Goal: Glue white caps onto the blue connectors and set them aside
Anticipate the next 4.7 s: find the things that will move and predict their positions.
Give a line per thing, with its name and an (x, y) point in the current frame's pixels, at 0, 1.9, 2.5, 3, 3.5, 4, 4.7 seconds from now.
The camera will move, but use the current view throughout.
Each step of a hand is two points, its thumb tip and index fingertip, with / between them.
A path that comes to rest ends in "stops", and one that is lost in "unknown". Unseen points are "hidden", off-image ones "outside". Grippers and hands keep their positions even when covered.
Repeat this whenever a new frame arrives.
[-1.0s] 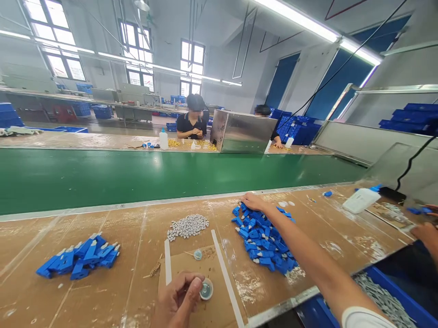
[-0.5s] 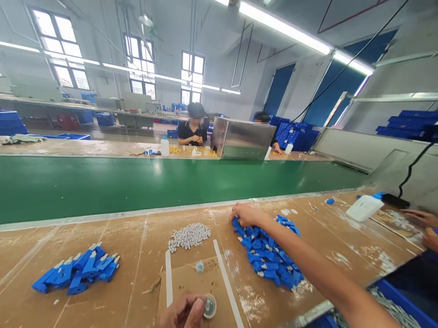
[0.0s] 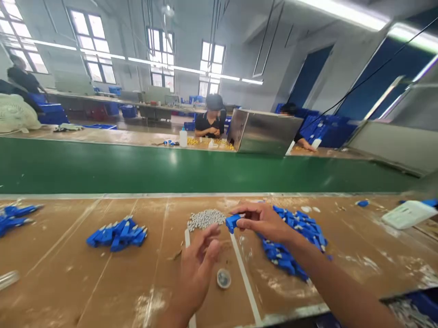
blue connector with white tip: (233, 222) hidden (211, 276) (220, 282) (220, 283) (219, 284) (197, 289)
thin wooden glue stick: hidden hidden (235, 265) (231, 267) (228, 268) (228, 270) (226, 245)
right hand: (234, 224)/(228, 216) (223, 278)/(222, 277) (242, 258)/(242, 263) (241, 267)/(238, 267) (236, 268)/(233, 267) (237, 272)/(234, 271) (234, 239)/(234, 242)

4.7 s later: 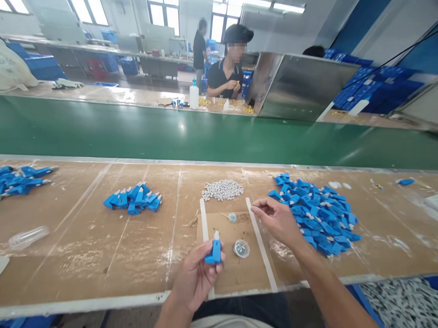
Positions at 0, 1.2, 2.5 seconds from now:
blue connector with white tip: (214, 251) (222, 229) (253, 225)
left hand: (214, 243)/(221, 246) (223, 224)/(227, 220) (254, 219)/(261, 212)
right hand: (252, 208)/(252, 210) (272, 185)/(265, 185) (263, 221)/(262, 222)

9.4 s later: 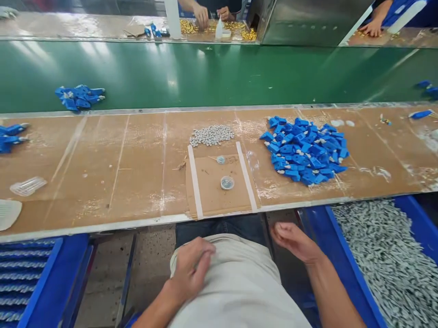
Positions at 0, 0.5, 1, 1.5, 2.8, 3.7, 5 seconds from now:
blue connector with white tip: hidden hidden hidden (242, 270) (169, 182) (193, 176) (213, 182)
thin wooden glue stick: hidden hidden hidden hidden hidden (224, 178) (229, 161)
left hand: (203, 249)/(213, 250) (201, 235)/(211, 235) (196, 243)/(206, 245) (224, 255)/(238, 259) (175, 188)/(170, 182) (189, 171)/(197, 169) (209, 174)/(219, 178)
right hand: (278, 232)/(280, 245) (229, 206)/(227, 197) unknown

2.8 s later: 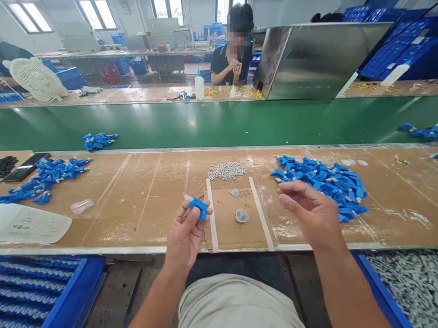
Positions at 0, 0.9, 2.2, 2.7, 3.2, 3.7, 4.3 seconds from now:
blue connector with white tip: (198, 207) (215, 204) (233, 211) (234, 212) (233, 212) (229, 211) (214, 213)
thin wooden glue stick: hidden (244, 209) (249, 195) (240, 193) (237, 196) (241, 195) (238, 183)
left hand: (204, 212)/(199, 207) (212, 200)/(219, 198) (230, 203)/(239, 208) (232, 204)/(241, 210) (231, 205)/(240, 212) (227, 205)/(235, 210) (212, 207)/(219, 207)
right hand: (276, 200)/(275, 191) (244, 208)/(245, 213) (259, 193)/(258, 195) (251, 196)/(249, 197) (247, 198)/(245, 200) (254, 197)/(253, 199) (248, 185)/(248, 187)

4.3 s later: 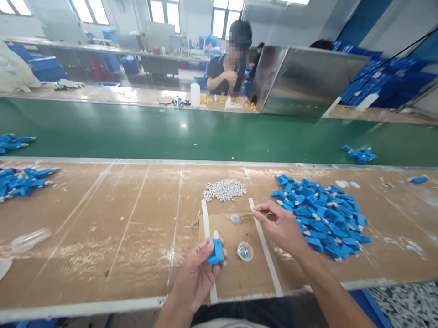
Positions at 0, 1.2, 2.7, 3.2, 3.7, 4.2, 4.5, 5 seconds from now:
blue connector with white tip: (216, 251) (222, 255) (244, 233) (246, 237) (142, 203) (160, 200) stops
thin wooden glue stick: (245, 213) (226, 216) stops
left hand: (214, 243)/(221, 242) (208, 251)/(218, 258) (249, 228)/(253, 227) (255, 234)/(257, 235) (169, 190)/(163, 197) (174, 192)/(168, 189) (217, 202)/(218, 200) (218, 219)/(219, 214)
right hand: (254, 213)/(253, 215) (233, 203)/(239, 209) (256, 229)/(258, 236) (257, 233)/(260, 240) (286, 223)/(288, 228) (311, 196)/(315, 202) (260, 206)/(259, 209) (283, 195)/(284, 200)

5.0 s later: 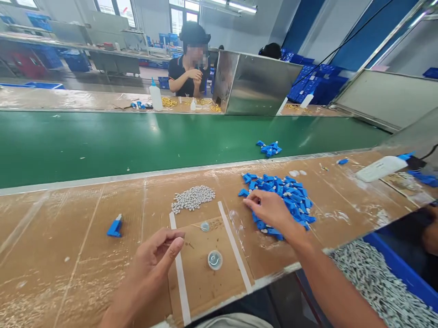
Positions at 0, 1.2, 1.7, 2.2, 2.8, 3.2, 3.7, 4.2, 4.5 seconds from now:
blue connector with white tip: hidden (197, 239) (179, 263) (191, 263) (208, 276) (207, 278) (208, 283) (189, 273) (181, 272)
thin wooden glue stick: (198, 226) hidden (219, 258) (224, 257) (220, 257) (217, 258) (217, 261) (222, 260) (216, 225)
left hand: (182, 242)/(185, 233) (198, 245)/(194, 238) (184, 256)/(179, 256) (190, 258)/(197, 252) (205, 267)/(219, 269) (205, 269)/(216, 275) (206, 273)/(219, 274) (188, 266)/(198, 262) (177, 266)/(188, 260)
right hand: (246, 198)/(248, 202) (230, 248)/(230, 225) (218, 258)/(218, 260) (228, 253)/(228, 257) (229, 258)/(226, 260) (225, 258)/(221, 261) (223, 265)/(219, 270) (225, 258)/(224, 262) (219, 226)/(219, 227)

